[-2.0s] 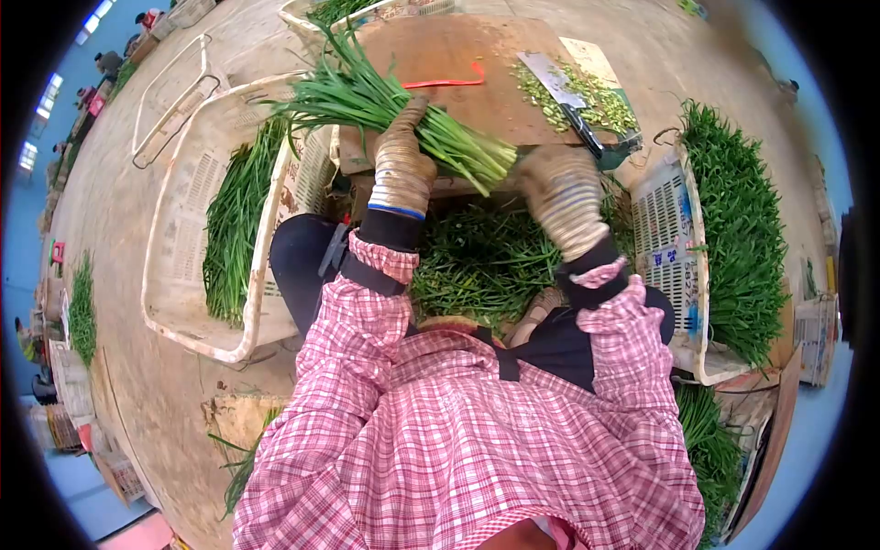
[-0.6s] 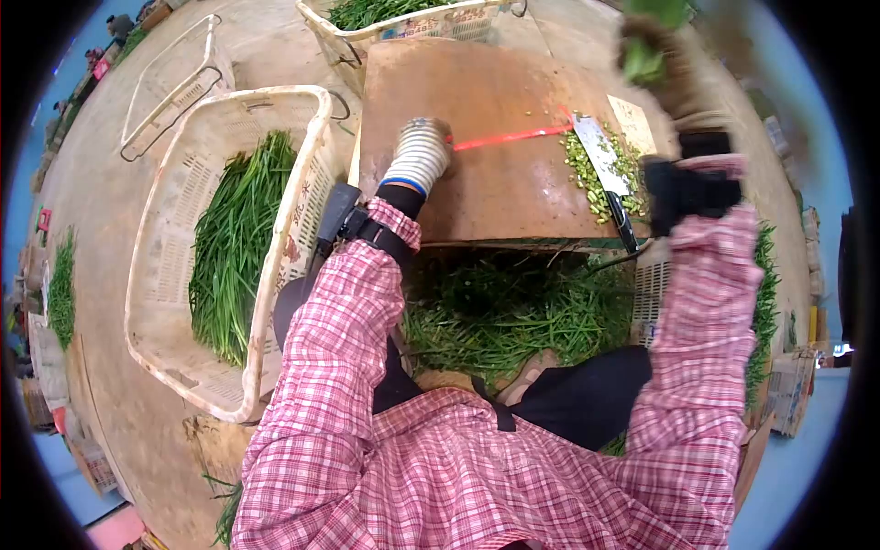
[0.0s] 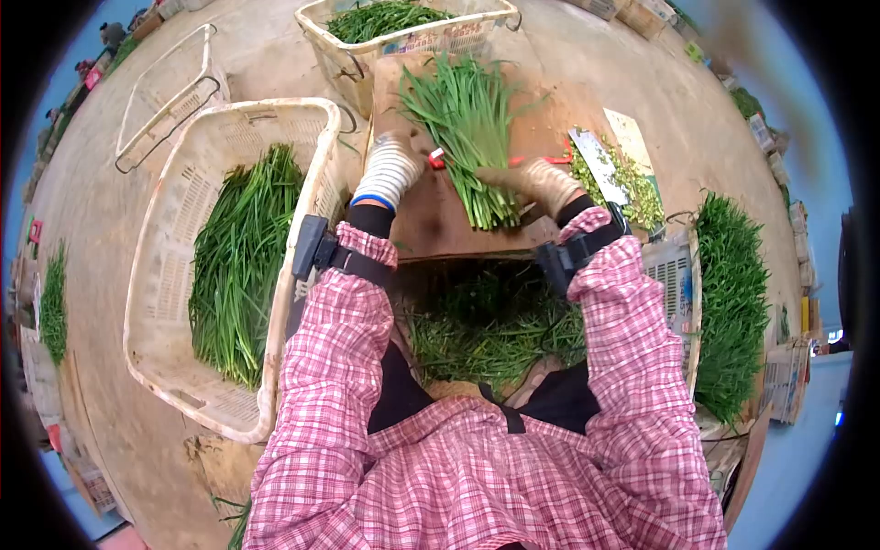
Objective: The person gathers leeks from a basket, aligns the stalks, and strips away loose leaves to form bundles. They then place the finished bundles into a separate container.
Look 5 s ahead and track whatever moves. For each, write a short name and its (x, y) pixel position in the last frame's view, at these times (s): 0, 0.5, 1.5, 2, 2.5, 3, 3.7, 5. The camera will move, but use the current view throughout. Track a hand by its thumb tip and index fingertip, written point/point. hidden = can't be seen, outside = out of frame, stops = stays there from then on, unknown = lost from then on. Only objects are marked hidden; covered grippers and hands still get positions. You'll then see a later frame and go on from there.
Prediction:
bunch of green leeks: (470, 140) (483, 141) (433, 130) stops
red tie strap: (520, 161) (539, 167) stops
bunch of green leeks: hidden hidden hidden hidden hidden (234, 312) (212, 310) (202, 309)
left hand: (430, 156)/(418, 136) (484, 174)/(457, 153) (228, 213)/(217, 210) (240, 222)/(218, 210) (234, 359)/(216, 348) (256, 369)/(212, 352) (203, 370)/(215, 352) (177, 327)/(185, 319)
right hand: (478, 171)/(498, 183) (499, 182)/(504, 174) (538, 195)/(534, 196) (569, 214)/(567, 216) (531, 224)/(529, 220) (543, 244)/(536, 243) (217, 344)/(170, 313) (186, 320)/(182, 305)

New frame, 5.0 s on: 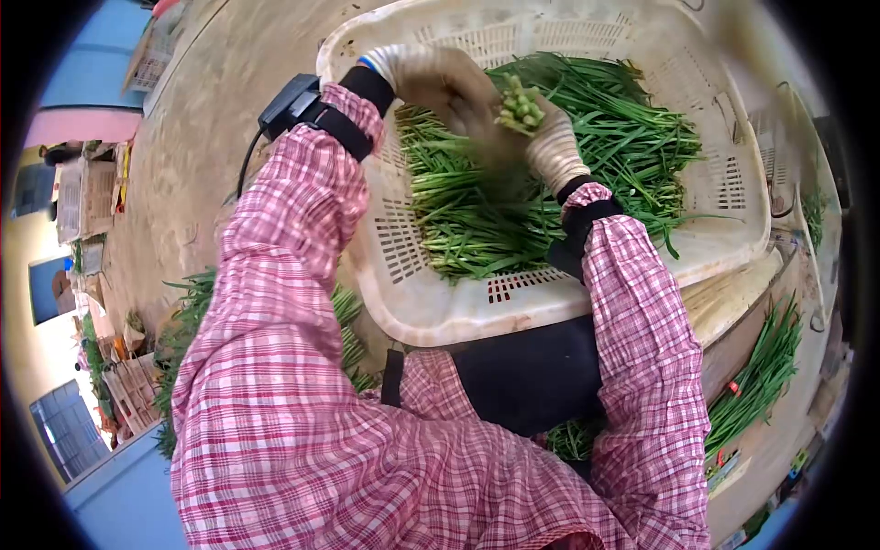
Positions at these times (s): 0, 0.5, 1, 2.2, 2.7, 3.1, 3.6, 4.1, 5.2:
bunch of green leeks: (514, 131) (582, 111) (706, 122) hidden hidden outside outside (591, 505) (609, 505)
left hand: (475, 108)/(491, 114) (479, 182)/(472, 162) (535, 128)/(520, 97) (688, 230)/(684, 196) unknown
right hand: (489, 114)/(495, 91) (559, 104)/(572, 82) (784, 122)/(779, 91) unknown

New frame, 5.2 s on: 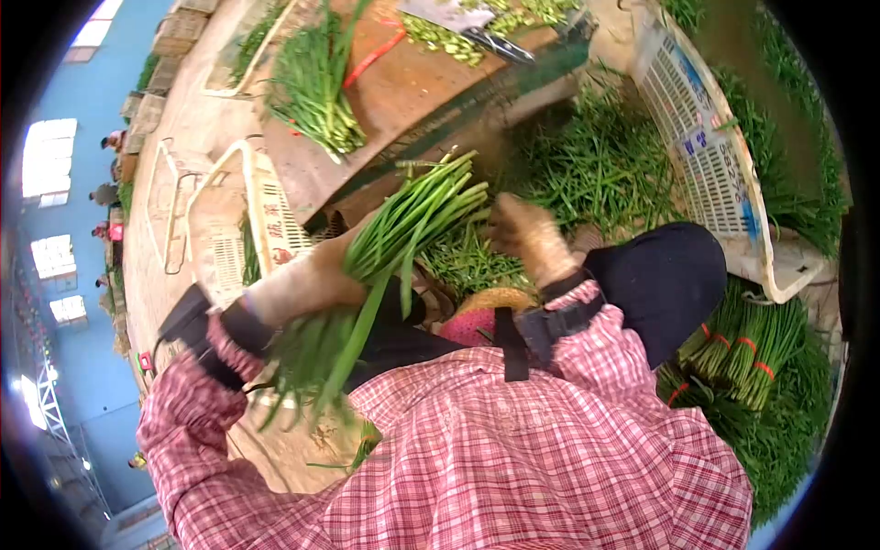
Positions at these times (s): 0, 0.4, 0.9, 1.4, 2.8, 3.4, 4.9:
bunch of green leeks: (378, 254) (321, 264) (319, 265) (331, 264) (364, 274) (358, 274) (375, 294)
left hand: (380, 290)/(400, 222) (301, 311)/(329, 253) (298, 307)/(330, 264) (293, 290)/(352, 260) (335, 304)/(367, 260) (340, 313)/(360, 253) (379, 328)/(399, 305)
right hand: (503, 196)/(496, 196) (451, 201)/(458, 187) (490, 178)/(504, 170) (521, 162)/(524, 141) (458, 219)/(457, 197) (536, 160)/(535, 144) (489, 201)/(487, 178)

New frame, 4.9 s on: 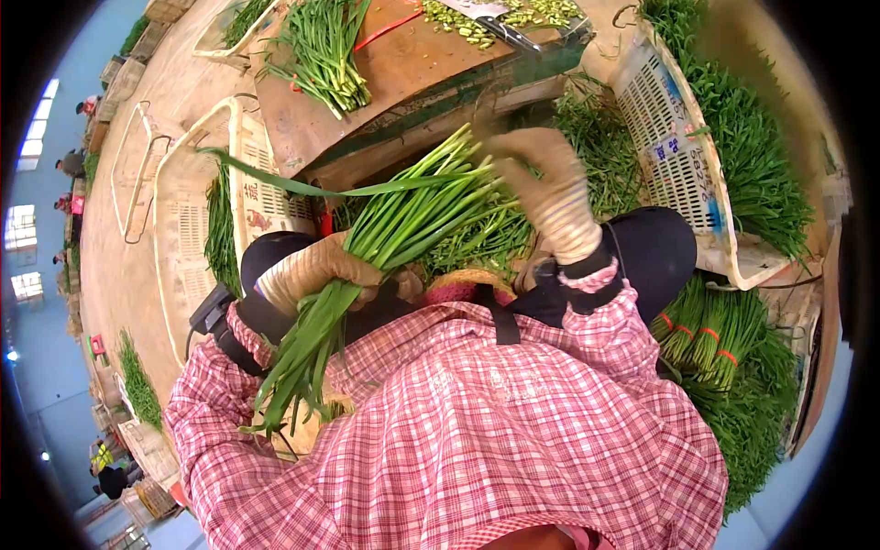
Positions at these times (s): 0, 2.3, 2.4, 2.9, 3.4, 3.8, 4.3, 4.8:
bunch of green leeks: (378, 241) hidden (421, 247) (429, 234) (410, 217) (391, 236) (386, 239) (380, 269)

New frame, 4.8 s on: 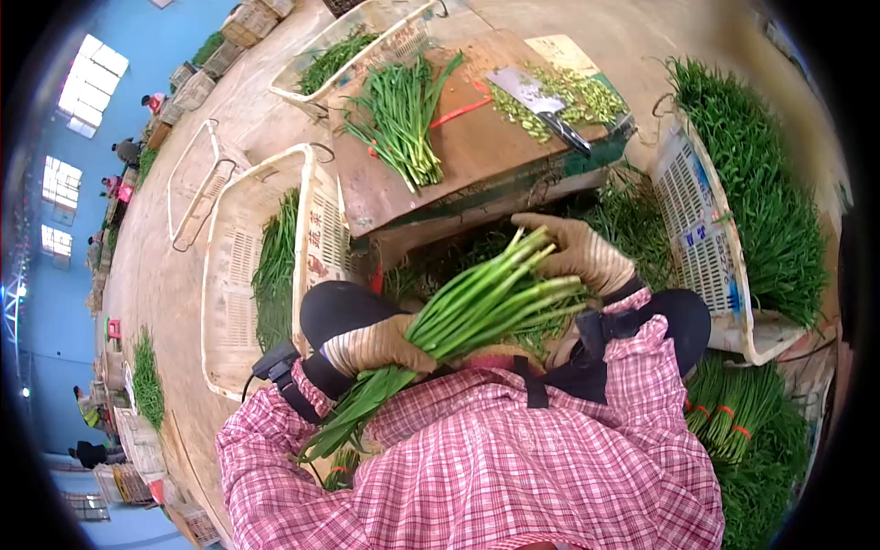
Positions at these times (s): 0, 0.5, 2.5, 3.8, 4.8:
bunch of green leeks: (440, 327) (440, 295) (530, 236) (544, 226) (552, 239)
left hand: (444, 367)/(459, 344) (421, 320)/(457, 306) (512, 290)/(539, 231) (505, 250)/(551, 211) (514, 261)/(556, 234)
right hand: (538, 265)/(520, 217) (609, 214)/(607, 214) (652, 230)/(622, 164) (668, 179)/(669, 177) (620, 200)/(617, 193)

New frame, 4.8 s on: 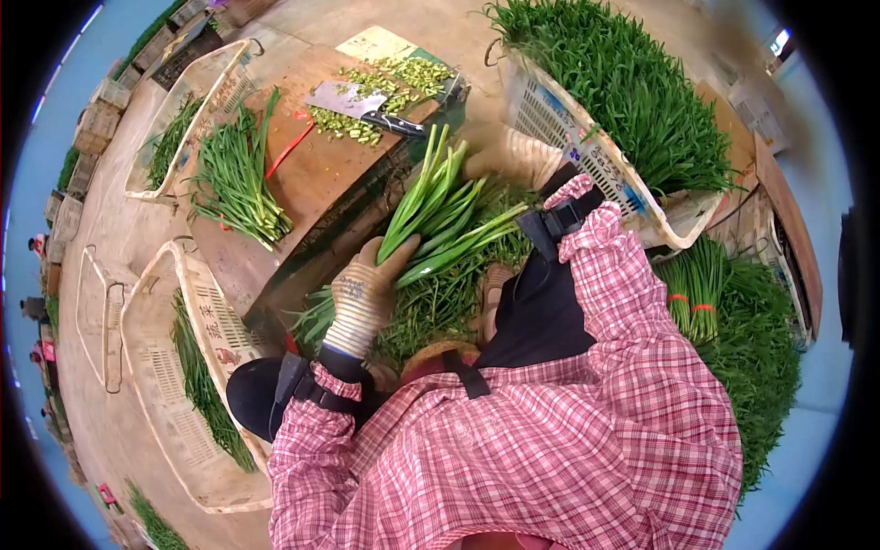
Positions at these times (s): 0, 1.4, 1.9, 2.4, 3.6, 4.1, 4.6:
bunch of green leeks: (415, 236) (418, 254) (413, 251) (401, 249) (393, 239) (410, 244) (412, 251)
left hand: (389, 275)/(416, 232) (385, 283)/(417, 247) (383, 287)/(411, 241) (385, 286)/(399, 232) (371, 275)/(396, 231) (385, 285)/(407, 242) (387, 288)/(409, 244)
right hand: (469, 167)/(463, 162) (482, 156)/(499, 150) (491, 134)/(487, 136) (515, 145)/(520, 142) (439, 168)/(443, 158) (449, 167)/(444, 152) (469, 168)/(463, 157)

